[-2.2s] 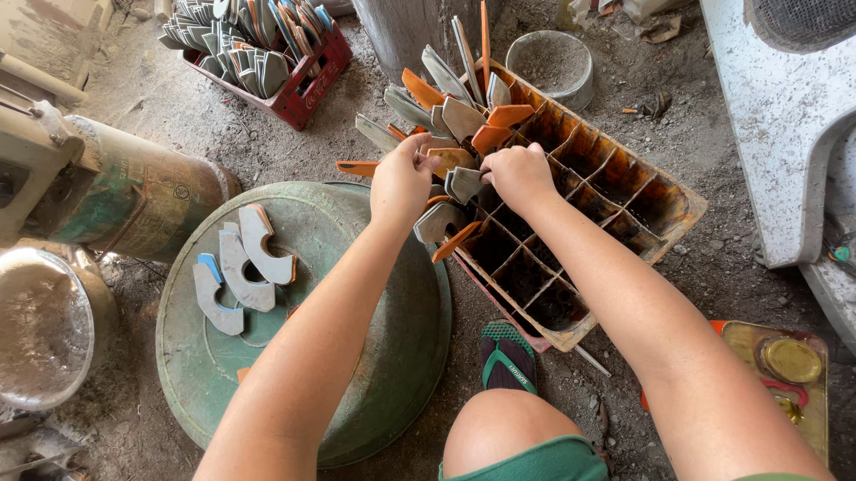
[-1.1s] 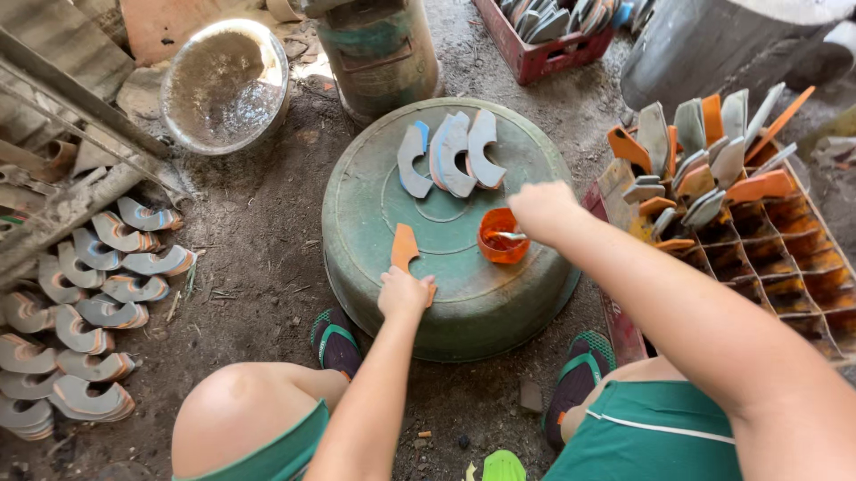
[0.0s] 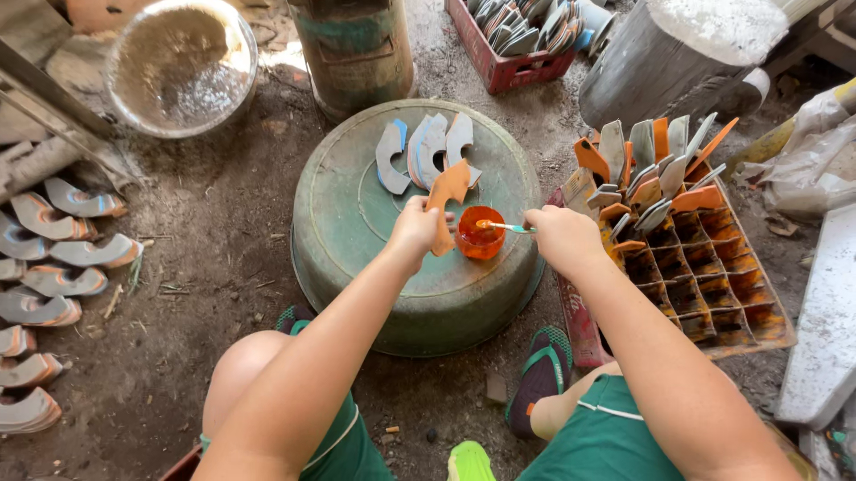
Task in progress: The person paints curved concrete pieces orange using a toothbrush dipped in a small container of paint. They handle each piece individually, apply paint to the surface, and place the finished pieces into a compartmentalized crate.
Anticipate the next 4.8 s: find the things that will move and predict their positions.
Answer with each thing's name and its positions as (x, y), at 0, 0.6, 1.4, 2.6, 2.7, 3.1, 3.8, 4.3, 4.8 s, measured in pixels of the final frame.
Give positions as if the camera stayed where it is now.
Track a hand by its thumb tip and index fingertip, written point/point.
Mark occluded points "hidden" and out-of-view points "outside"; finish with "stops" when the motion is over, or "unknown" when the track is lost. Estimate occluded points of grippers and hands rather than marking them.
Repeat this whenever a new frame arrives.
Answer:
orange curved piece: (441, 200) (458, 193) (439, 187) (432, 189) (431, 190) (430, 190) (427, 187) (426, 181) (432, 188)
green and white toothbrush: (508, 227) (519, 210) (527, 210) (514, 210) (510, 237) (507, 238) (503, 199) (525, 192) (512, 196)
left hand: (436, 216)/(439, 208) (445, 209)/(450, 202) (424, 205)/(431, 200) (418, 202)/(426, 199) (419, 201)/(426, 198) (419, 200)/(427, 196) (418, 197)/(425, 193) (416, 193)/(423, 189) (420, 198)/(430, 194)
right hand: (538, 233)/(533, 229) (540, 232)/(538, 227) (547, 246)/(547, 233) (532, 251)/(534, 236) (526, 258)/(527, 245) (526, 257)/(528, 244) (526, 249)/(525, 232) (543, 239)/(538, 225) (531, 230)/(521, 220)

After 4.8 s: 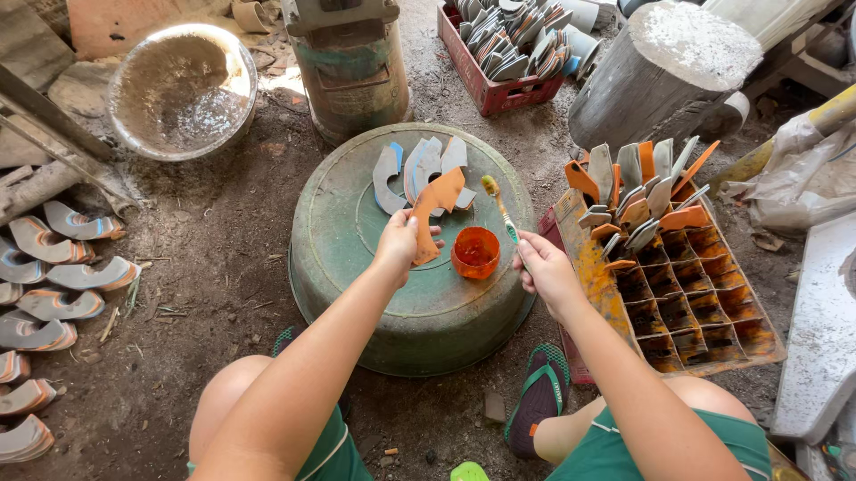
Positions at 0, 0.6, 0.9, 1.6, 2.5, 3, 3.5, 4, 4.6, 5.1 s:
orange curved piece: (427, 207) (438, 207) (447, 208) (443, 207) (438, 201) (438, 200) (449, 202) (445, 202) stops
green and white toothbrush: (504, 214) (470, 230) (505, 209) (480, 219) (501, 205) (497, 203) (476, 221) (489, 212) (517, 189) (516, 190)
left hand: (414, 216)/(424, 212) (427, 220)/(436, 212) (434, 221)/(443, 214) (429, 219)/(438, 214) (421, 210)/(431, 208) (430, 208)/(435, 209) (444, 228)/(445, 207) (438, 227)/(439, 207) (431, 228)/(435, 209) (425, 225)/(428, 206)
right hand: (523, 247)/(513, 237) (488, 254)/(486, 235) (515, 237)/(516, 219) (496, 248)/(493, 229) (511, 235)/(510, 217) (509, 232)/(508, 215) (488, 246)/(486, 228) (499, 239)/(498, 221) (531, 221)/(530, 203) (532, 218)/(528, 201)

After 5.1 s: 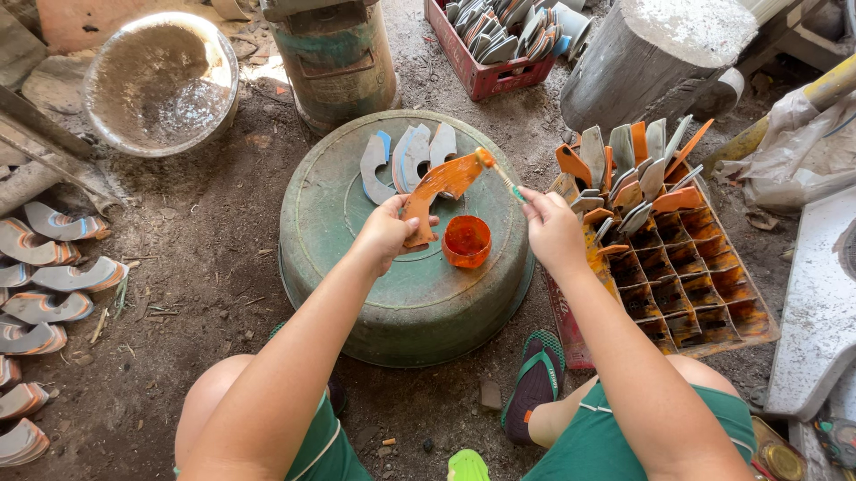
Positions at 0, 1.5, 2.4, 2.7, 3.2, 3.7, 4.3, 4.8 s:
orange curved piece: (429, 190) (423, 180) (420, 215) (427, 218) (429, 221) (428, 218) (412, 208) (414, 208)
green and white toothbrush: (506, 179) (497, 190) (451, 237) (475, 217) (458, 224) (482, 204) (465, 216) (476, 213)
left hand: (414, 218)/(417, 198) (410, 208)/(418, 191) (387, 239)/(399, 216) (395, 245)/(409, 222) (395, 248)/(413, 228) (390, 245)/(407, 220) (377, 234)/(395, 209) (378, 236)/(397, 210)
right hand: (523, 207)/(518, 190) (516, 204)/(500, 195) (485, 256)/(474, 239) (497, 240)/(489, 226) (493, 240)/(484, 225) (505, 222)/(497, 209) (497, 235)/(488, 217) (509, 227)/(499, 211)

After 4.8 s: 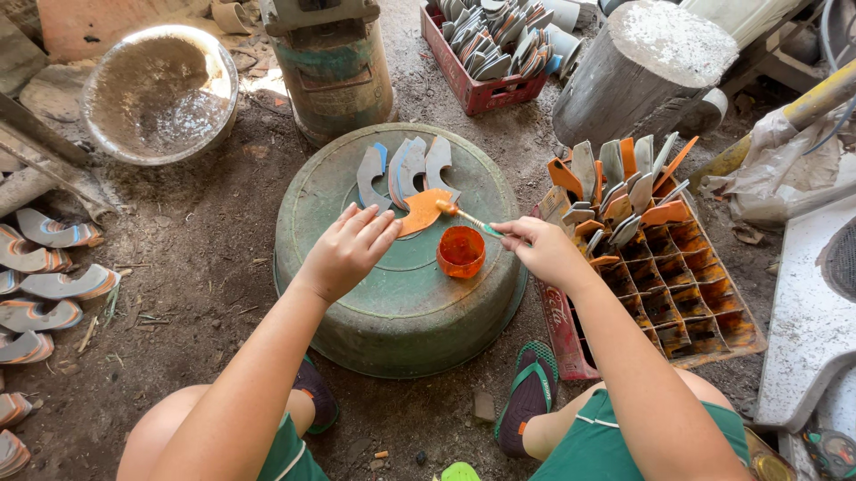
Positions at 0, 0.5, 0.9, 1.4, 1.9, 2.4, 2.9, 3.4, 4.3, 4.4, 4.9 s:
orange curved piece: (415, 216) (426, 237) (434, 237) (424, 220) (426, 217) (442, 231) (436, 226) (433, 220) (435, 183) (437, 190) (432, 193)
green and white toothbrush: (475, 222) (478, 218) (479, 218) (480, 214) (482, 211) (475, 225) (474, 222) (484, 208) (507, 166) (513, 167) (465, 220)
left hand: (379, 243)/(397, 218) (390, 256)/(407, 237) (397, 254)/(412, 238) (401, 250)/(404, 240) (406, 251)/(413, 240) (414, 258)/(424, 248) (406, 254)/(417, 244) (399, 245)/(405, 239) (419, 218)/(411, 212) (424, 219)/(415, 213) (424, 216)/(412, 206)
right hand: (506, 236)/(497, 220) (505, 240)/(492, 226) (508, 236)/(497, 220) (503, 234)/(494, 220) (503, 234)/(495, 218) (501, 243)/(492, 227) (500, 243)/(489, 227) (507, 230)/(500, 216) (508, 202)/(510, 209) (524, 199)/(524, 186) (478, 242)/(470, 220)

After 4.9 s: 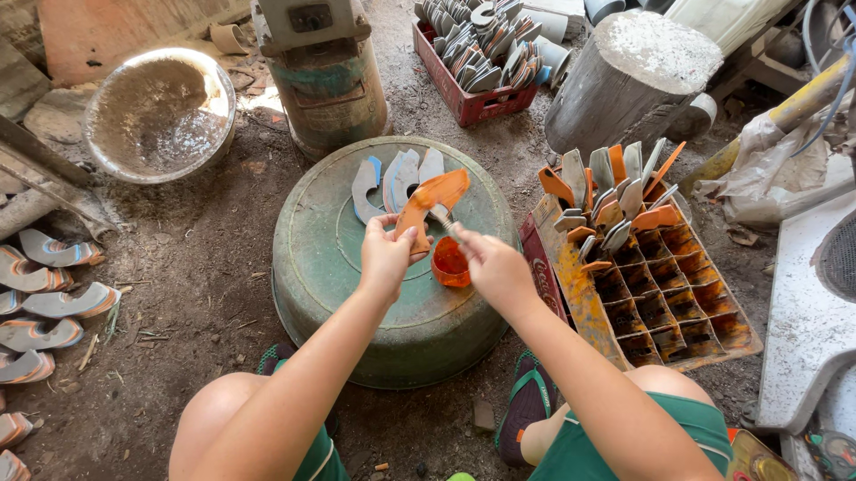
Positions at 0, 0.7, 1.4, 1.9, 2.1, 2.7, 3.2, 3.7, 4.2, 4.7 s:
orange curved piece: (421, 204) (433, 193) (479, 252) (431, 246) (426, 244) (419, 246) (419, 250) (414, 250) (416, 252) (429, 255)
green and white toothbrush: (453, 230) (475, 200) (507, 181) (479, 222) (454, 265) (457, 249) (466, 246) (452, 265) (461, 240) (467, 238)
left hand: (414, 227)/(402, 218) (426, 226)/(426, 221) (440, 276)/(460, 235) (418, 278)/(411, 263) (413, 276)/(404, 265) (399, 277)/(395, 269) (402, 279)/(396, 271) (398, 279)/(392, 270) (399, 275)/(397, 267) (405, 284)/(403, 273)
right hand: (467, 251)/(458, 230) (451, 237)/(455, 232) (516, 221)/(506, 222) (503, 244)/(498, 232) (476, 273)/(473, 260) (476, 267)/(474, 255) (480, 259)/(480, 248) (473, 272)/(470, 260) (477, 258)/(474, 245) (482, 251)/(481, 240)

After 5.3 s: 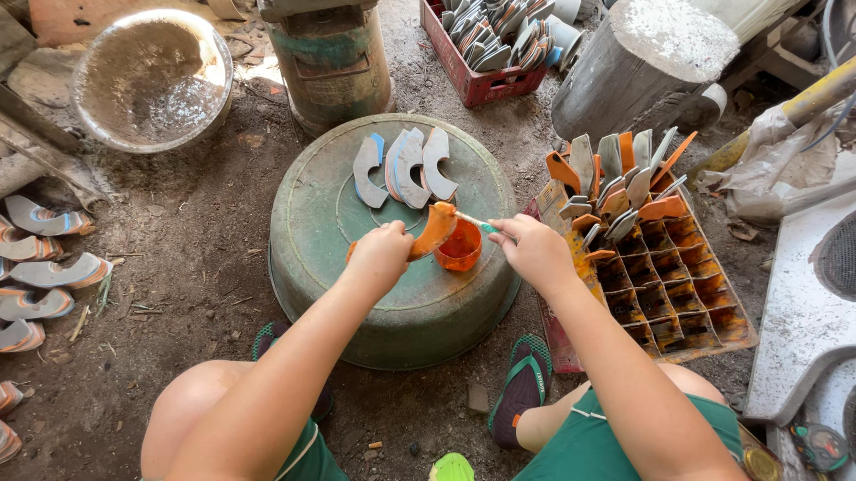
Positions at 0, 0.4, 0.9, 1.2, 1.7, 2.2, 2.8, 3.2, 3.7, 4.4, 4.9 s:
orange curved piece: (428, 237) (427, 237) (424, 228) (432, 226) (407, 233) (420, 259) (413, 255) (417, 257) (416, 256) (432, 261) (431, 260)
green and white toothbrush: (476, 222) (475, 217) (470, 221) (486, 214) (487, 200) (461, 244) (497, 230) (494, 224) (492, 229) (462, 251) (485, 232)
left hand: (399, 261)/(401, 253) (400, 256)/(403, 250) (410, 260)/(400, 252) (411, 260)/(407, 245) (400, 213)/(412, 224) (403, 257)/(424, 250) (394, 256)/(418, 246) (399, 258)/(422, 248) (395, 255)/(419, 245) (413, 256)/(439, 251) (412, 255)/(439, 251)
right hand: (490, 241)/(490, 230) (490, 239)/(490, 226) (483, 243)/(482, 231) (499, 231)/(498, 217) (505, 221)/(510, 216) (480, 243)/(481, 242) (513, 243)/(521, 240) (512, 245)/(516, 241) (508, 249)/(513, 243) (487, 265)/(492, 256) (498, 250)/(504, 243)

